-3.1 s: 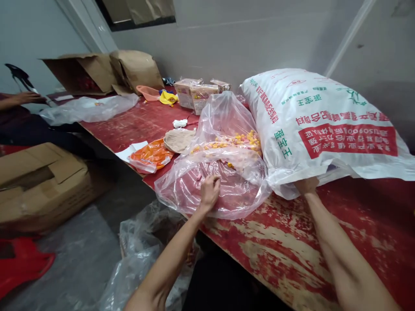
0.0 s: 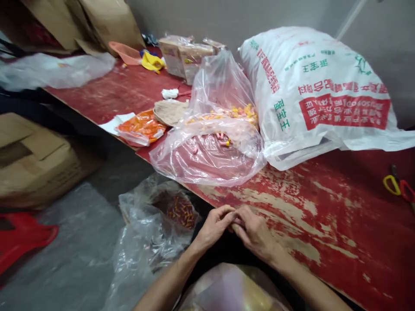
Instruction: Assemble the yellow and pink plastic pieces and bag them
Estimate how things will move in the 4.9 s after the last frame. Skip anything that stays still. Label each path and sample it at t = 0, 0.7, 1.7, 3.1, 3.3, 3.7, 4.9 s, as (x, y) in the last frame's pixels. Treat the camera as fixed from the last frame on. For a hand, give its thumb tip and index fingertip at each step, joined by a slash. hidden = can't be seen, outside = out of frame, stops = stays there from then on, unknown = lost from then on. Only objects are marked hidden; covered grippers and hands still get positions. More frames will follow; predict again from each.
yellow and pink plastic piece: (226, 143) (225, 143) (231, 170) (267, 201) (268, 207) hidden hidden
dark purple plastic tube: hidden hidden hidden (272, 208) (274, 215) hidden (181, 199)
left hand: (238, 214)/(240, 215) (222, 150)/(228, 148) (229, 171)/(224, 169) (262, 204)/(267, 198) (266, 213)/(273, 204) (261, 204)/(265, 200) (187, 200)/(187, 195)
right hand: (236, 225)/(232, 221) (281, 151)/(283, 147) (275, 149)/(275, 150) (267, 206)/(262, 199) (269, 209)/(267, 209) (291, 219)/(296, 225) (279, 164)/(278, 158)

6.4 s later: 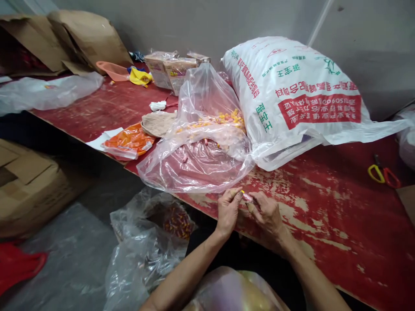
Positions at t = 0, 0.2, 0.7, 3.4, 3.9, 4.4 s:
yellow and pink plastic piece: (246, 195) (249, 205) (280, 223) hidden hidden hidden
dark purple plastic tube: (255, 202) (257, 212) hidden hidden hidden hidden
left hand: (242, 192)/(244, 187) (245, 202)/(252, 201) (250, 212)/(256, 208) (219, 175)/(218, 175) (219, 187)/(211, 185) (224, 189)/(219, 186)
right hand: (251, 202)/(248, 195) (250, 210)/(247, 205) (283, 221)/(286, 225) unknown

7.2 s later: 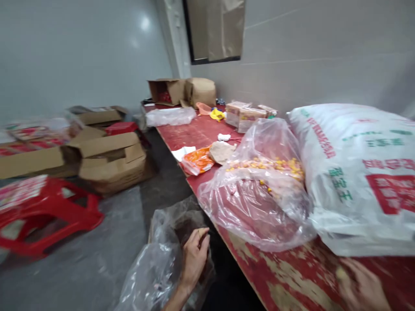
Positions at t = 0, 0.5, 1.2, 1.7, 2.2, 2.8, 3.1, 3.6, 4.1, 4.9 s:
yellow and pink plastic piece: hidden hidden (259, 193) (267, 206) (277, 224) outside outside outside (291, 303) hidden
dark purple plastic tube: hidden hidden hidden (344, 259) (350, 281) outside outside hidden hidden hidden
left hand: (207, 233)/(211, 228) (258, 184)/(262, 183) (257, 189)/(261, 190) (264, 205)/(260, 206) (278, 227)/(279, 218) (310, 307)/(318, 303) outside (305, 276)/(305, 273) (296, 310)/(297, 305) unknown
right hand: (339, 268)/(334, 255) (335, 227)/(337, 231) (332, 225)/(335, 226) (342, 266)/(341, 260) (339, 280)/(343, 272) outside/(311, 304) outside outside outside/(294, 296) (347, 305)/(342, 286)

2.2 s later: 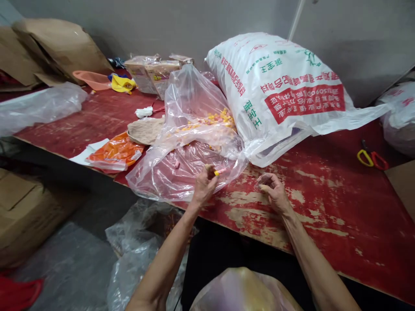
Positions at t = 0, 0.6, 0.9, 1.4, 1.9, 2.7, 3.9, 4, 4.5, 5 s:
yellow and pink plastic piece: (217, 174) (251, 211) (276, 225) (291, 226) (235, 219) hidden hidden hidden hidden hidden
dark purple plastic tube: (266, 181) (261, 218) (286, 229) hidden hidden hidden hidden hidden hidden hidden
left hand: (218, 175)/(217, 169) (246, 213)/(251, 207) (270, 229)/(279, 221) (240, 197)/(242, 195) (238, 221)/(240, 217) unknown
right hand: (260, 185)/(263, 179) (252, 216)/(248, 211) (277, 225)/(274, 226) (292, 230)/(297, 234) (243, 234)/(234, 215) (269, 195)/(267, 187) (253, 226)/(249, 205) (244, 243)/(239, 219) (238, 254)/(225, 231) (282, 263)/(260, 247)

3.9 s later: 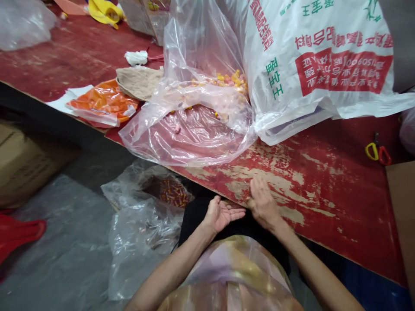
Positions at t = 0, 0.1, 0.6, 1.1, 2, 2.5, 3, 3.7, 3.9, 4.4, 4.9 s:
left hand: (226, 196)/(238, 198) (226, 196)/(236, 196) (227, 197)/(232, 197) (237, 208)/(249, 216) (311, 249)/(317, 237) (289, 215)/(292, 210) (239, 181)/(244, 176) unknown
right hand: (250, 199)/(250, 180) (240, 213)/(239, 192) (234, 221)/(224, 201) (276, 232)/(256, 218) unknown

